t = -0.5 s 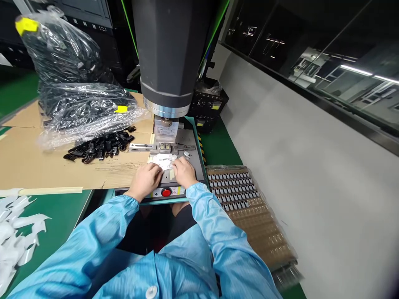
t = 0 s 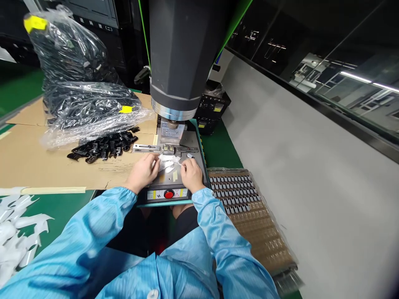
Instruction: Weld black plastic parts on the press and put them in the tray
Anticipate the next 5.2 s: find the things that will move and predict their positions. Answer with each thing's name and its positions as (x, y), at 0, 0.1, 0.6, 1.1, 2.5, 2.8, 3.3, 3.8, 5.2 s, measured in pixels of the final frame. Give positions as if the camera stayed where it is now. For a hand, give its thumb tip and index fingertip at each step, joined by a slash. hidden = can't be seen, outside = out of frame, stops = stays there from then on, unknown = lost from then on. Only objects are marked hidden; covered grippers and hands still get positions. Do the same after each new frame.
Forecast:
black plastic part: hidden hidden hidden hidden (108, 171) (107, 170) (111, 176) (131, 169) (167, 147)
black plastic part: hidden hidden hidden hidden (131, 159) (129, 156) (186, 169) (190, 169) (172, 148)
small white piece: (158, 158) (160, 152) hidden hidden (164, 147) (164, 147) (164, 147) (164, 147) hidden
small white piece: (179, 163) (179, 159) (174, 153) (169, 147) (169, 147) (169, 147) (169, 147) (169, 147) hidden
left hand: (160, 161)/(160, 161) (162, 155)/(162, 154) (169, 156)/(170, 147) (158, 155)/(158, 147) (118, 172)/(112, 166) (116, 170)/(113, 170) (117, 177)/(117, 173) (133, 172)/(132, 168) (143, 185)/(146, 173)
right hand: (183, 166)/(181, 165) (183, 161)/(181, 161) (173, 152)/(170, 147) (170, 159)/(169, 145) (132, 163)/(132, 155) (129, 160)/(130, 155) (188, 169)/(183, 166) (188, 171)/(191, 166) (196, 182)/(195, 168)

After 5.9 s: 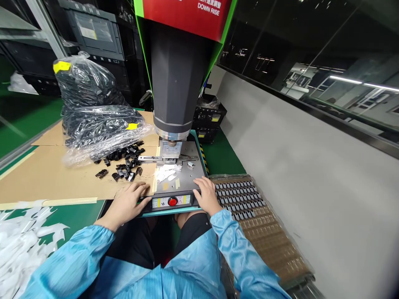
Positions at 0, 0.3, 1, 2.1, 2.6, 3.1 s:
black plastic part: hidden hidden hidden (173, 187) (170, 196) (170, 199)
black plastic part: hidden hidden hidden (178, 187) (180, 195) (179, 196)
left hand: (149, 196)/(149, 187) (157, 180)/(156, 180) (163, 167)/(159, 164) (176, 192)/(172, 185) (173, 200)/(170, 196) (170, 200)/(171, 193)
right hand: (196, 190)/(193, 182) (182, 176)/(180, 166) (181, 168)/(181, 158) (177, 193)/(178, 183) (178, 199)/(182, 189) (177, 200)/(181, 190)

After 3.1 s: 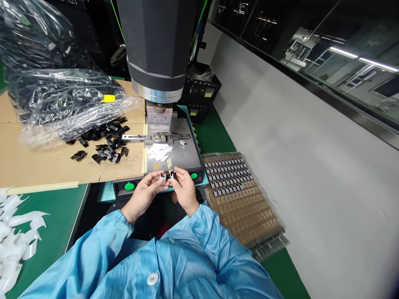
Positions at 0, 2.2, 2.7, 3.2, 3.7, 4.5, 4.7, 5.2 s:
black plastic part: (163, 178) hidden hidden (247, 176) (247, 176) hidden hidden hidden
black plastic part: (172, 175) hidden (252, 183) (250, 175) (250, 175) hidden hidden hidden
small white piece: hidden hidden hidden hidden (172, 150) (178, 148) (183, 146) (183, 142)
right hand: (171, 179)/(174, 168) (245, 190)/(246, 187) (249, 190)/(251, 185) (244, 180)/(244, 177) (176, 152)/(171, 147) (183, 146)/(181, 146) (188, 144)/(185, 144) (188, 144)/(184, 142)

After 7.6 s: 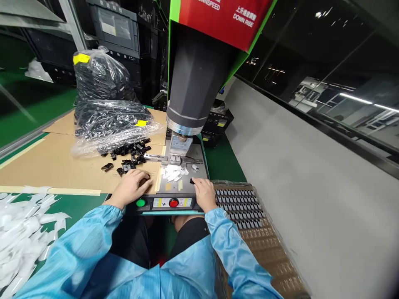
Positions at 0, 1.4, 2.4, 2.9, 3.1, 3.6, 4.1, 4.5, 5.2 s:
black plastic part: (143, 181) (173, 159) (172, 160) hidden hidden hidden (172, 159) (171, 174) (171, 194)
black plastic part: (192, 181) (178, 159) (177, 160) hidden hidden hidden (180, 159) (183, 173) (178, 194)
left hand: (149, 180)/(148, 180) (174, 160)/(173, 158) (142, 200)/(151, 181) (160, 185)/(158, 179) (165, 180)/(162, 178) (165, 164)/(162, 163) (180, 160)/(176, 156) (176, 178)/(173, 172) (174, 199)/(172, 192)
right hand: (196, 185)/(192, 179) (181, 166)/(178, 158) (205, 201)/(205, 184) (185, 184)/(185, 172) (181, 183)/(181, 173) (186, 169)/(187, 160) (177, 159)/(181, 152) (181, 175)/(182, 169) (175, 198)/(178, 190)

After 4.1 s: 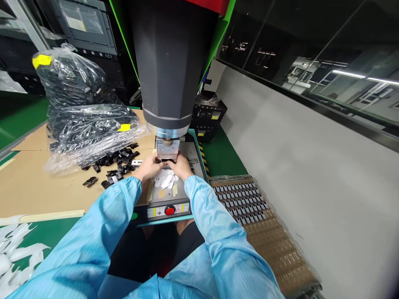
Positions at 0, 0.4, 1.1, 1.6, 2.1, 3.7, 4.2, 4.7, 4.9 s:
black plastic part: (164, 161) (164, 178) (167, 199) (165, 200) (166, 203) hidden (264, 217) hidden hidden
black plastic part: (172, 161) (175, 176) (171, 202) (171, 201) (175, 208) (272, 217) (268, 216) hidden hidden
left hand: (171, 163)/(167, 158) (166, 184)/(164, 177) (166, 209)/(165, 200) (165, 209)/(163, 202) (161, 208)/(167, 199) unknown
right hand: (168, 161)/(172, 153) (173, 179)/(174, 172) (168, 207)/(170, 197) (171, 205)/(174, 195) (177, 206)/(174, 197) (272, 219)/(273, 218) (269, 223)/(270, 217) (266, 216)/(265, 213) (253, 200)/(253, 197)

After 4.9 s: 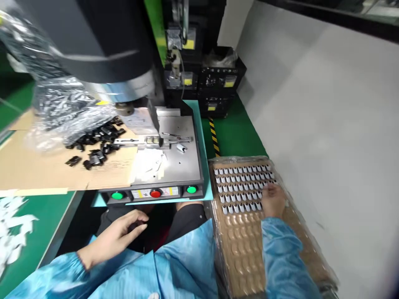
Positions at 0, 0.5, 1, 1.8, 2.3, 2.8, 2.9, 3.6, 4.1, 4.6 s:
black plastic part: hidden hidden hidden hidden hidden (92, 165) (95, 167) (104, 169) (125, 146) (151, 140)
black plastic part: hidden hidden hidden hidden hidden (95, 158) (99, 160) (113, 162) (159, 140) (155, 139)
small white piece: hidden (146, 167) (144, 162) (150, 140) (150, 138) (150, 138) (150, 138) (150, 138) (150, 138) hidden
small white piece: hidden (161, 161) (167, 158) (156, 140) (155, 138) (155, 138) (155, 138) (155, 138) (155, 138) hidden
left hand: (145, 227)/(148, 221) (149, 173)/(148, 167) (140, 166)/(144, 165) (147, 146)/(155, 142) (133, 153)/(137, 144) (96, 167)/(95, 161) (98, 167)/(96, 164) (99, 173)/(104, 171) (124, 151)/(129, 146) (151, 145)/(153, 138)
right hand: (265, 187)/(265, 183) (162, 164)/(162, 158) (171, 159)/(171, 160) (156, 144)/(157, 138) (152, 153)/(151, 142) (100, 164)/(94, 153) (102, 164)/(98, 155) (117, 165)/(115, 163) (159, 145)/(155, 138) (156, 144)/(155, 137)

